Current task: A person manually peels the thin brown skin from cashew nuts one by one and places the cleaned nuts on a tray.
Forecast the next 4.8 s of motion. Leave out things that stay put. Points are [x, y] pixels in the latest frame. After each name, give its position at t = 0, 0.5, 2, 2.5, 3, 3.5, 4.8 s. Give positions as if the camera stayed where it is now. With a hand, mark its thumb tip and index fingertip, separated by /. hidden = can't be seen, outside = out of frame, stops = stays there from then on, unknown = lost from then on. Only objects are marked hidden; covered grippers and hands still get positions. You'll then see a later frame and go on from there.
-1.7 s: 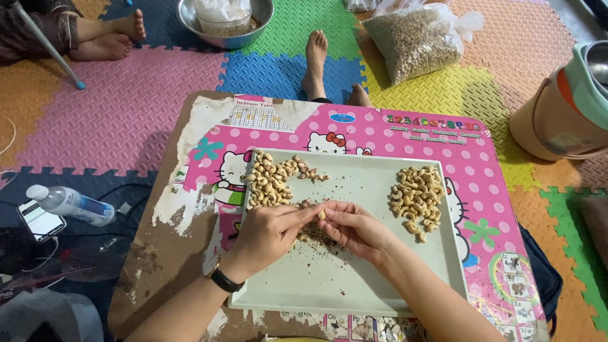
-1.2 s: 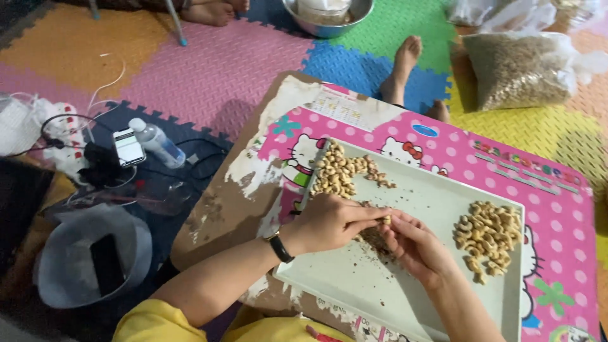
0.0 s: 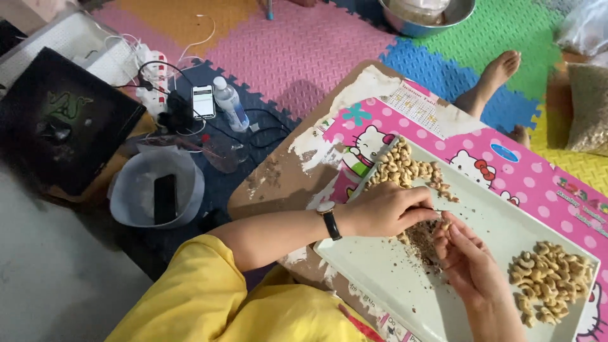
cashew nut: [445, 225] [443, 224] [434, 234] stops
left hand: [432, 215]/[422, 211] [431, 221]/[427, 209] [442, 237]/[463, 232] [434, 232]/[452, 233] [437, 236]/[453, 236] [441, 238]/[460, 237] [440, 238]/[460, 236]
right hand: [455, 229]/[443, 215] [454, 228]/[442, 214] [444, 240]/[436, 228] [443, 242]/[437, 230] [444, 242]/[441, 232] [443, 246]/[442, 234] [440, 247]/[440, 233]

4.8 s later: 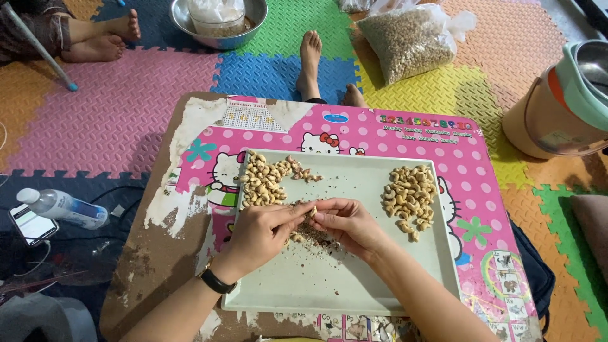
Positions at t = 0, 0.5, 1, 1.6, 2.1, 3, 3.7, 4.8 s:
left hand: [301, 218]/[314, 207] [299, 212]/[314, 199] [299, 211]/[312, 193] [305, 216]/[315, 203] [303, 217]/[314, 210] [303, 215]/[316, 208] [303, 220]/[315, 208] [300, 216]/[303, 214]

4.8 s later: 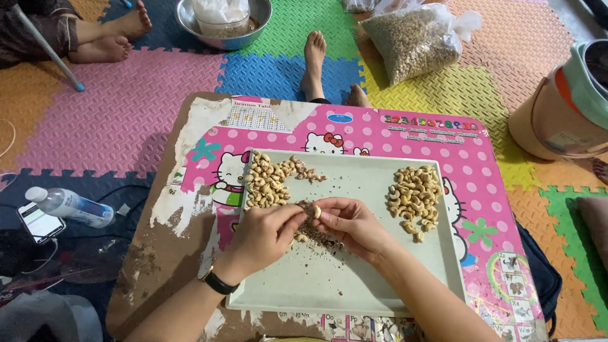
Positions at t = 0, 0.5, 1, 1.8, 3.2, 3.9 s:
left hand: [304, 216]/[306, 213] [301, 214]/[303, 212] [299, 213]/[298, 204] [288, 210]/[290, 201] [320, 226]/[312, 230] [312, 223]/[312, 222]
right hand: [323, 216]/[315, 206] [325, 216]/[316, 207] [316, 223]/[308, 211] [411, 204]/[410, 196] [313, 241]/[316, 224] [318, 236]/[318, 219]

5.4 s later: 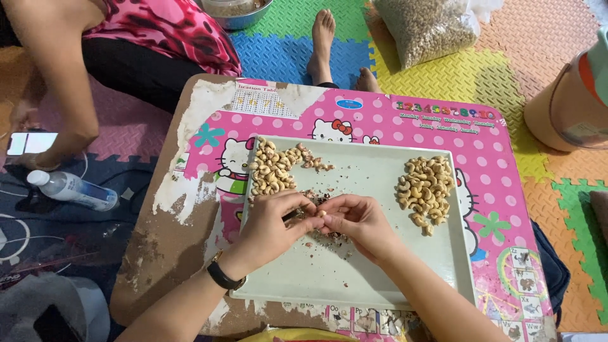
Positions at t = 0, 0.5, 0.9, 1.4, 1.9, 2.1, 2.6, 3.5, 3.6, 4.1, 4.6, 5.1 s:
small dark peeling knife: [293, 214] [293, 214] [279, 195] [285, 194] [276, 200] [272, 207] hidden hidden hidden hidden [296, 206] hidden
cashew nut: hidden hidden hidden hidden [303, 196] [313, 204] [325, 209] stops
left hand: [320, 219]/[315, 213] [311, 211]/[313, 214] [283, 195]/[295, 183] [282, 199]/[291, 187] [298, 199]/[303, 189] [307, 211]/[304, 198] [305, 206]/[324, 187] [306, 209]/[329, 192] [304, 209]/[328, 194] [312, 208]/[330, 192] [303, 209]/[327, 193] [310, 210]/[328, 197]
right hand: [325, 221]/[321, 210] [326, 219]/[322, 210] [406, 190]/[401, 173] [409, 196]/[403, 183] [315, 210]/[307, 192] [317, 214]/[312, 201] [334, 208]/[323, 207] [338, 205]/[332, 206] stops

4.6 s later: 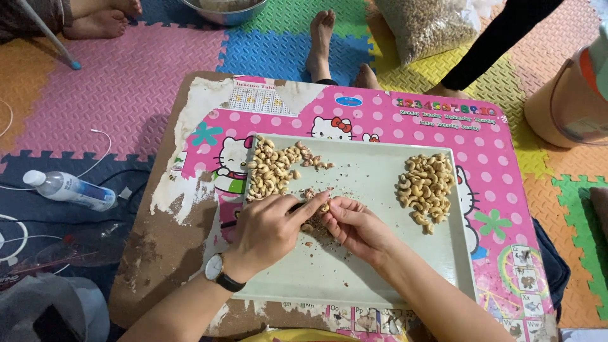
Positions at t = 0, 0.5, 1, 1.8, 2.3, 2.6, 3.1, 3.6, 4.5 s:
left hand: [304, 209]/[328, 192] [311, 210]/[329, 197] [312, 209]/[332, 196] [304, 205]/[321, 189] [314, 212]/[335, 191] [311, 211]/[333, 193] [315, 213]/[334, 191] [315, 216]/[333, 194] [311, 211]/[330, 190]

